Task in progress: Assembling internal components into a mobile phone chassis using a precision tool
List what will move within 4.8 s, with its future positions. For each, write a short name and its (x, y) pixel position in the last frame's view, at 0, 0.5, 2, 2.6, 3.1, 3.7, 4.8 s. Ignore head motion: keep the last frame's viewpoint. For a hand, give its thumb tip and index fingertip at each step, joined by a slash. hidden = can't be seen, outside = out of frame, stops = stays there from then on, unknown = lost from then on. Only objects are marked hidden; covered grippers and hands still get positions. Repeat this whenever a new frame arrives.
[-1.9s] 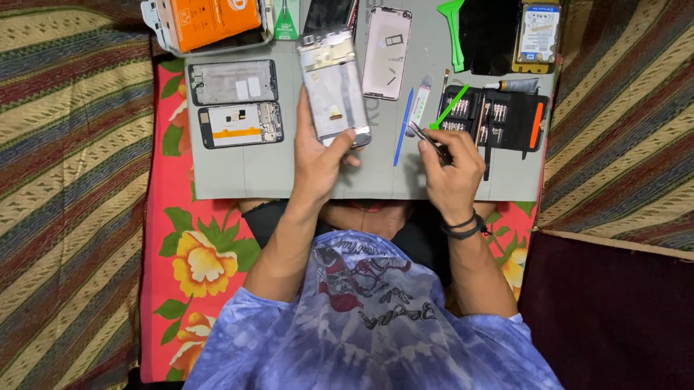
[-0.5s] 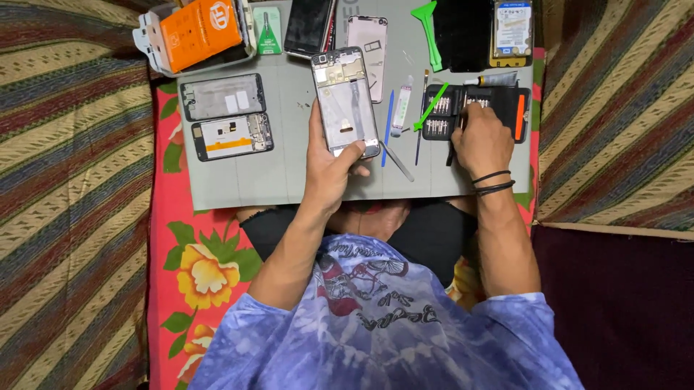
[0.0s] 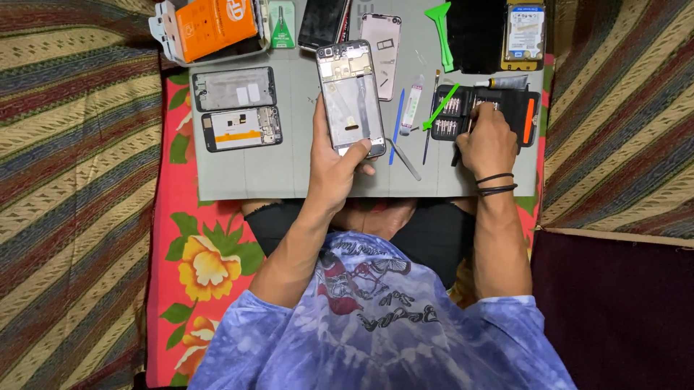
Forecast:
copper-colored precision screwdriver: (473, 117) (472, 116) (408, 145) (408, 145) (405, 146) (400, 147) (392, 148)
right hand: (470, 138)/(476, 120) (465, 138)/(474, 122) (424, 143)/(416, 129) (422, 142)/(414, 128) (421, 143)/(414, 129) (417, 142)/(411, 130) (400, 140)/(420, 134)

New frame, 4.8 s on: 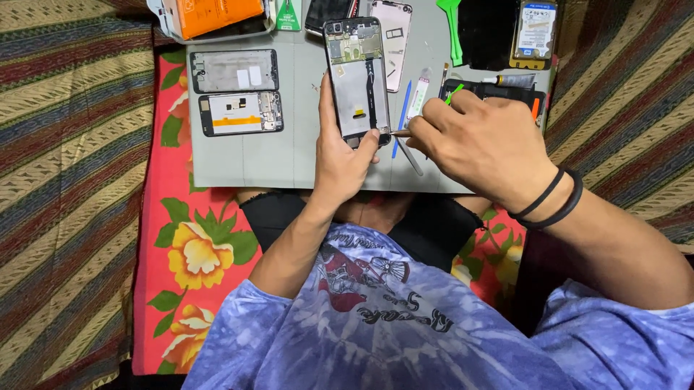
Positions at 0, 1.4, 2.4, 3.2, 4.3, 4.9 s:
right hand: (412, 128)/(433, 122) (425, 124)/(427, 125) (426, 123)/(426, 122) (407, 132)/(434, 128) stops

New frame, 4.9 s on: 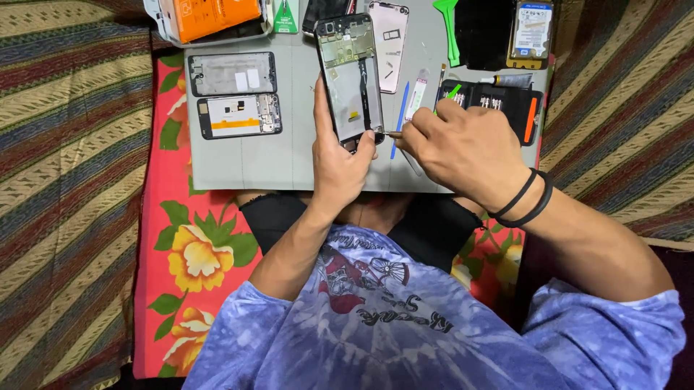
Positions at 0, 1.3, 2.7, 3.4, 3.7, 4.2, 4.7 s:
open phone chassis with circuit board: (350, 81) (351, 81) (345, 82) (334, 92) (328, 120) stops
curved metal tweezers: (409, 160) (409, 160) (402, 151) (429, 141) (418, 119) (398, 105) (397, 105)
left hand: (365, 137)/(322, 80) (370, 139)/(325, 85) (355, 129)/(321, 80) (337, 137)/(315, 91) (328, 155)/(312, 116) (332, 157)/(316, 119) (332, 158)/(318, 120)
right hand: (405, 133)/(425, 131) (404, 133)/(427, 138) (401, 158)/(410, 150) (421, 145)/(430, 139) (415, 127)/(421, 119) (401, 113)/(404, 109) (401, 111)/(401, 108)

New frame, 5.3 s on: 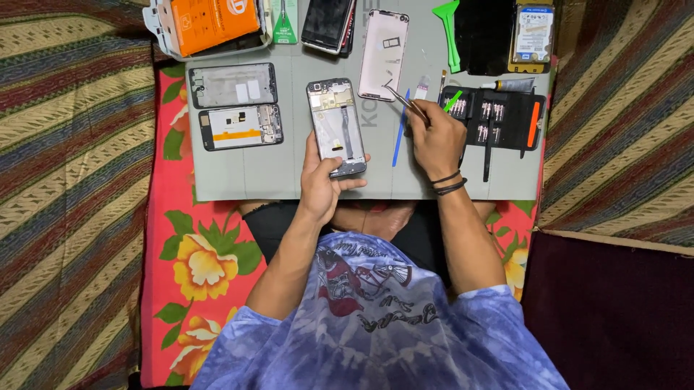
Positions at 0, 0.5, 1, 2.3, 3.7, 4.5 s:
open phone chassis with circuit board: (336, 128) (368, 101) (374, 102) (374, 99) (367, 98) (353, 111)
curved metal tweezers: (407, 103) (416, 155) (408, 158) (408, 157) (456, 121) hidden
left hand: (338, 160)/(324, 122) (364, 146)/(348, 94) (369, 147)/(354, 93) (374, 142)/(354, 92) (371, 144)/(362, 99) (343, 121)/(370, 99)
right hand: (412, 110)/(412, 106) (427, 155)/(424, 151) (425, 164)/(421, 158) (424, 164)/(423, 158) (454, 124)/(461, 120) (402, 150)/(411, 143)

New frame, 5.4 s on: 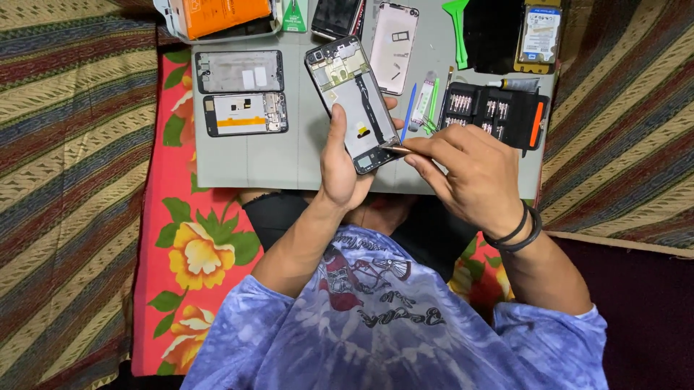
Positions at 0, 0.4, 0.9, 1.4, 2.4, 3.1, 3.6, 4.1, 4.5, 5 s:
open phone chassis with circuit board: (354, 104) (354, 105) (358, 105) (360, 106) (360, 99) (368, 105) stops
left hand: (329, 101)/(380, 94) (333, 103)/(381, 96) (345, 113)/(376, 102) (343, 110)/(376, 103) (350, 127)/(375, 97) (360, 142)/(385, 98) stops
right hand: (411, 152)/(405, 146) (410, 151)/(405, 147) (413, 148)/(412, 146) (412, 142)/(417, 149) (410, 144)/(423, 152) (400, 158)/(410, 149) stops

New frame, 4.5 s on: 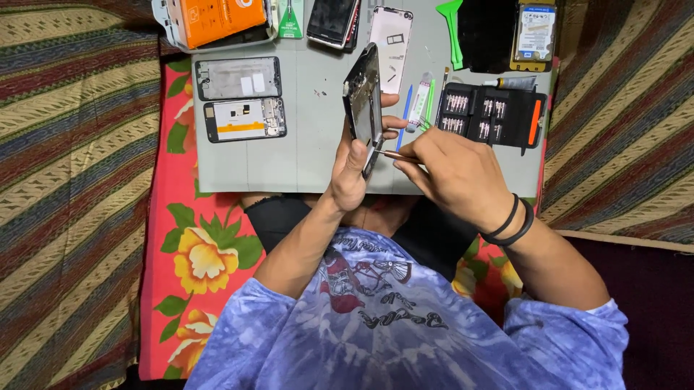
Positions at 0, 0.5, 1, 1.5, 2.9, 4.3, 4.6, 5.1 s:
open phone chassis with circuit board: (363, 107) (364, 106) (367, 106) (346, 104) (338, 134) stops
copper-colored precision screwdriver: (408, 158) (408, 158) (403, 156) (419, 144) hidden hidden hidden hidden
left hand: (356, 141)/(381, 98) (357, 141)/(381, 98) (358, 142)/(383, 98) (330, 123)/(365, 91) (308, 125)/(359, 129) stops
right hand: (399, 156)/(405, 153) (399, 157)/(405, 151) (396, 156)/(406, 154) (413, 146)/(416, 136) (406, 122)/(403, 115) stops

